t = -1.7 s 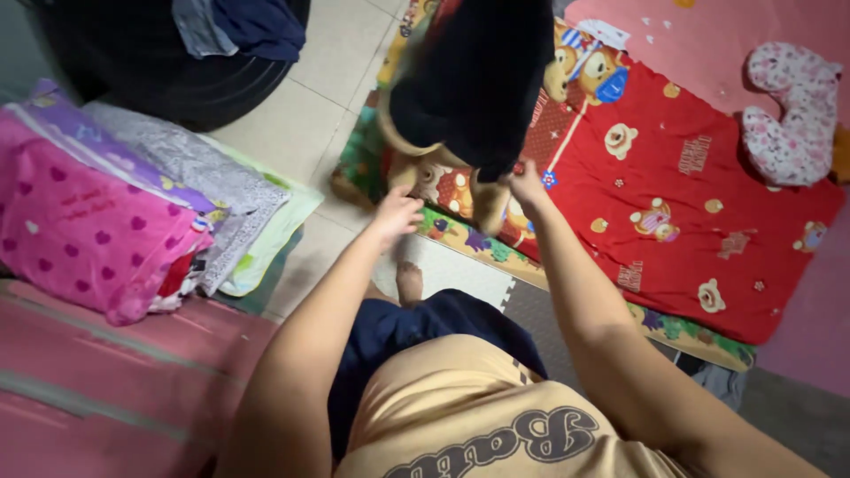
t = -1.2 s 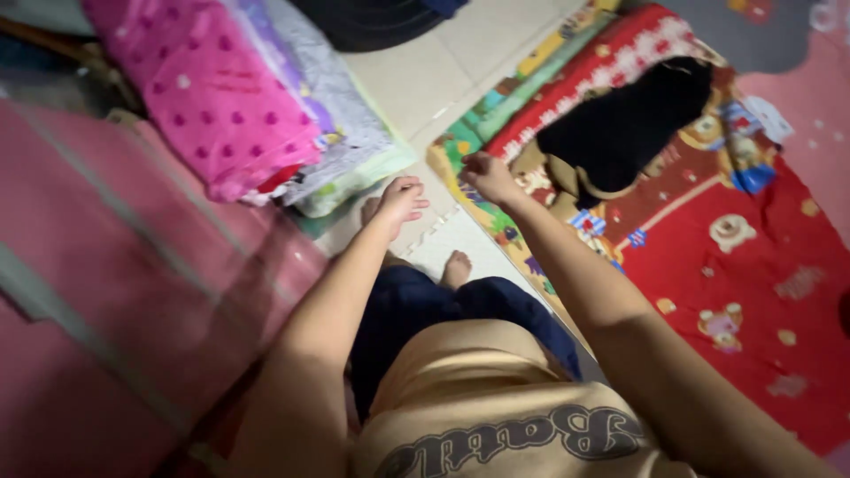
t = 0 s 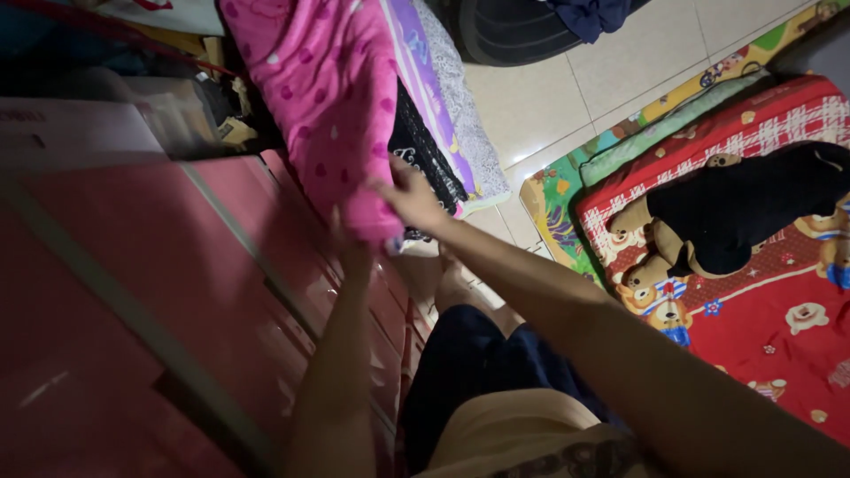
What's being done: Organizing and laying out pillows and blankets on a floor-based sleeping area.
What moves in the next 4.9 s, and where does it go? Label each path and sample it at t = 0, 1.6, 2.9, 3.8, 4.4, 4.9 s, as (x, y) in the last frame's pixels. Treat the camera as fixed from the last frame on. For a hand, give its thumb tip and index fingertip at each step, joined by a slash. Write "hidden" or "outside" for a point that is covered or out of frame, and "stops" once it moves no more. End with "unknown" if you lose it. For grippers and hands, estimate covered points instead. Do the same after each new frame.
pink heart-print pillow: (325, 106) (664, 88) outside outside outside outside
left hand: (358, 213)/(352, 197) (579, 201)/(539, 131) outside outside outside outside
right hand: (377, 181)/(380, 147) outside outside outside outside outside

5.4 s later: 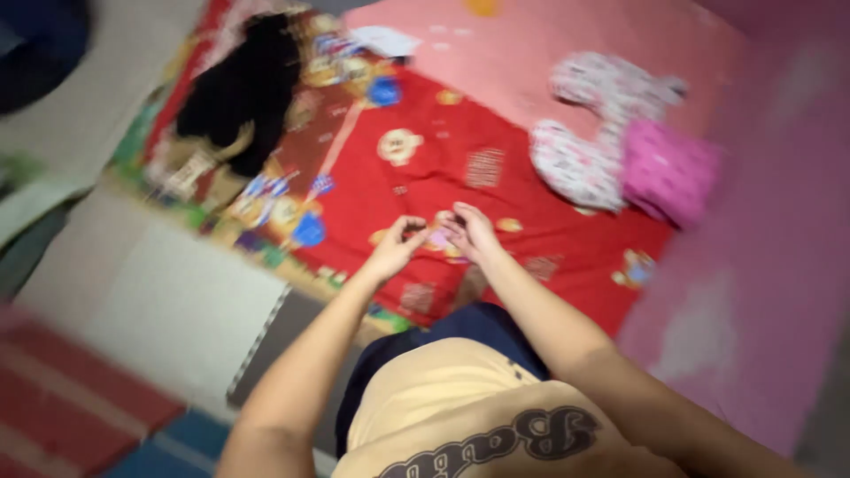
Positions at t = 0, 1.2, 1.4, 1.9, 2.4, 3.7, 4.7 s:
pink Hello Kitty pillow: outside outside outside outside outside outside (277, 75)
left hand: (426, 234)/(424, 222) outside outside outside outside outside (61, 93)/(58, 62)
right hand: (459, 205)/(456, 203) (2, 210)/(2, 206) outside outside outside outside (203, 94)/(206, 101)

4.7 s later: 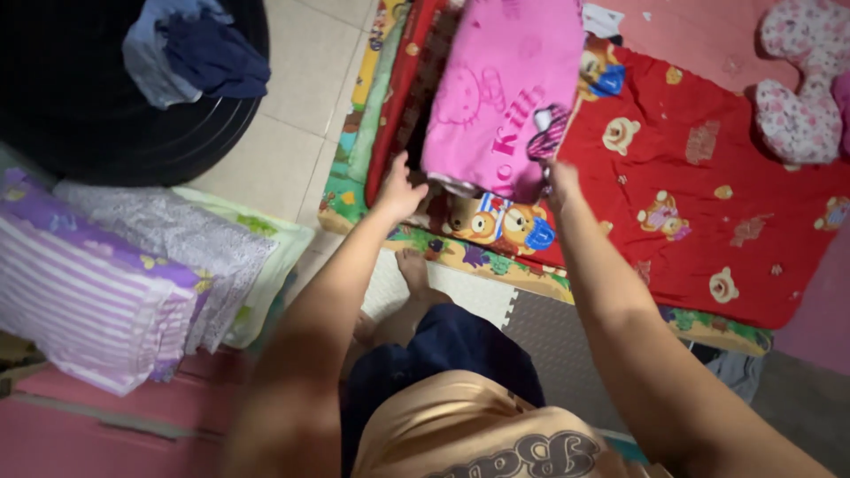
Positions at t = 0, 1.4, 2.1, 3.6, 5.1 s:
purple striped pillow: (93, 292) (126, 284) (67, 309) (668, 374) outside
left hand: (426, 188)/(403, 151) (224, 361)/(220, 350) (164, 393)/(193, 372) (687, 320)/(662, 314) outside
right hand: (545, 154)/(542, 159) (184, 291)/(228, 250) (64, 340)/(111, 331) outside/(782, 462) outside

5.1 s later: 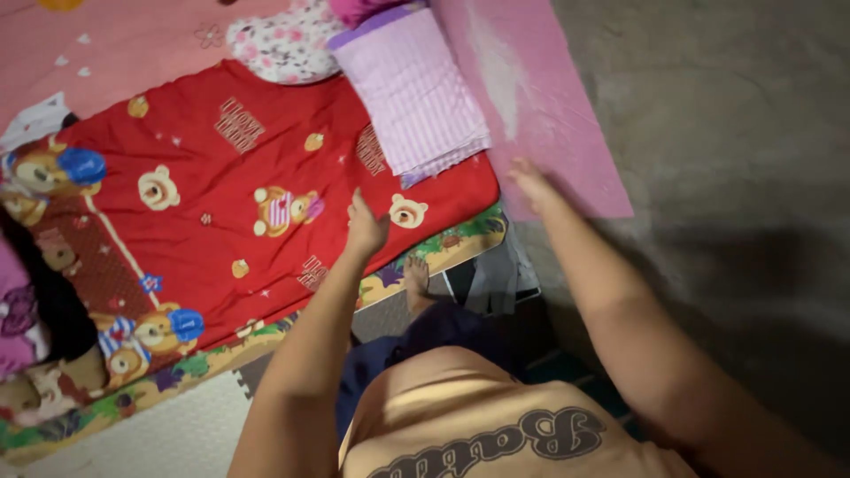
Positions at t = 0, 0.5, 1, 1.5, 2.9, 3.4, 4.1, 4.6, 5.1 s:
white patterned pillow: outside outside outside outside outside outside outside (98, 455) (117, 303)
left hand: (388, 216)/(354, 186) (314, 275)/(281, 255) (195, 450)/(185, 445) outside outside outside outside outside outside
right hand: (506, 171)/(509, 157) (369, 239)/(365, 236) (173, 411)/(177, 407) (54, 435)/(60, 433) outside outside outside outside outside

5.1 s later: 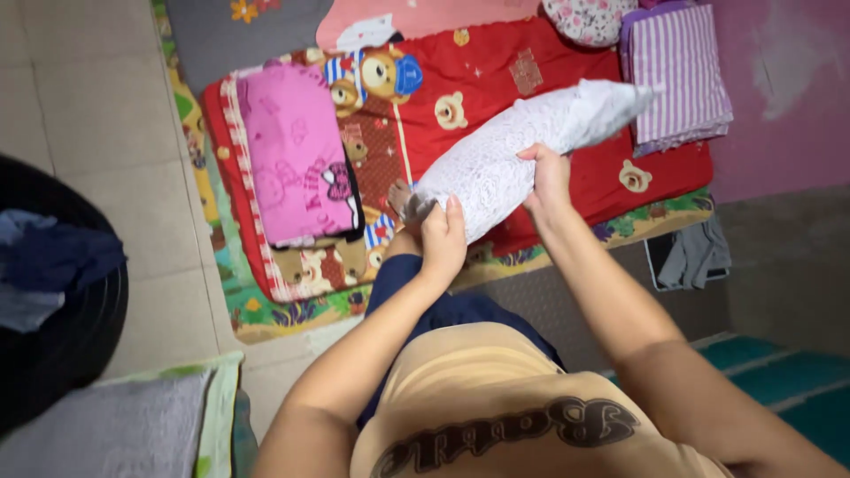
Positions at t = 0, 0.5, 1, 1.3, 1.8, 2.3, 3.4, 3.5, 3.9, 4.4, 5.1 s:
white patterned pillow: (518, 153) (502, 90) (516, 4) outside outside stops
left hand: (454, 200)/(460, 208) (384, 99)/(420, 95) outside outside outside outside (424, 242)/(408, 245) (411, 270)/(397, 274) (347, 412)/(336, 406) outside (198, 462)/(194, 475)
right hand: (525, 154)/(522, 134) outside outside outside outside outside (373, 164)/(368, 170) (362, 192)/(354, 198) (280, 296)/(282, 302) (214, 440)/(213, 442) (158, 464)/(159, 444)

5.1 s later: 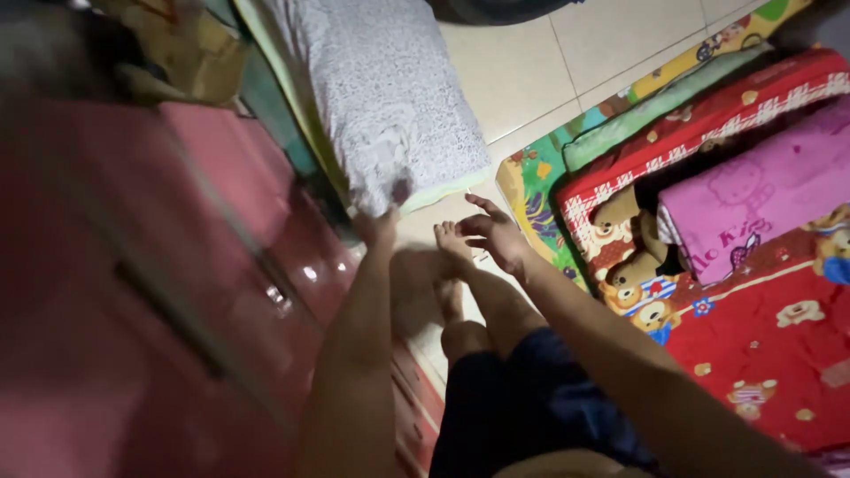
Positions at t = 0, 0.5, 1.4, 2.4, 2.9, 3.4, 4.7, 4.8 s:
white patterned pillow: (385, 100) (368, 97) (645, 413) outside outside outside stops
left hand: (391, 202)/(369, 198) (389, 199)/(387, 208) outside outside outside outside outside outside
right hand: (470, 224)/(468, 197) (486, 236)/(477, 225) outside outside outside outside outside outside

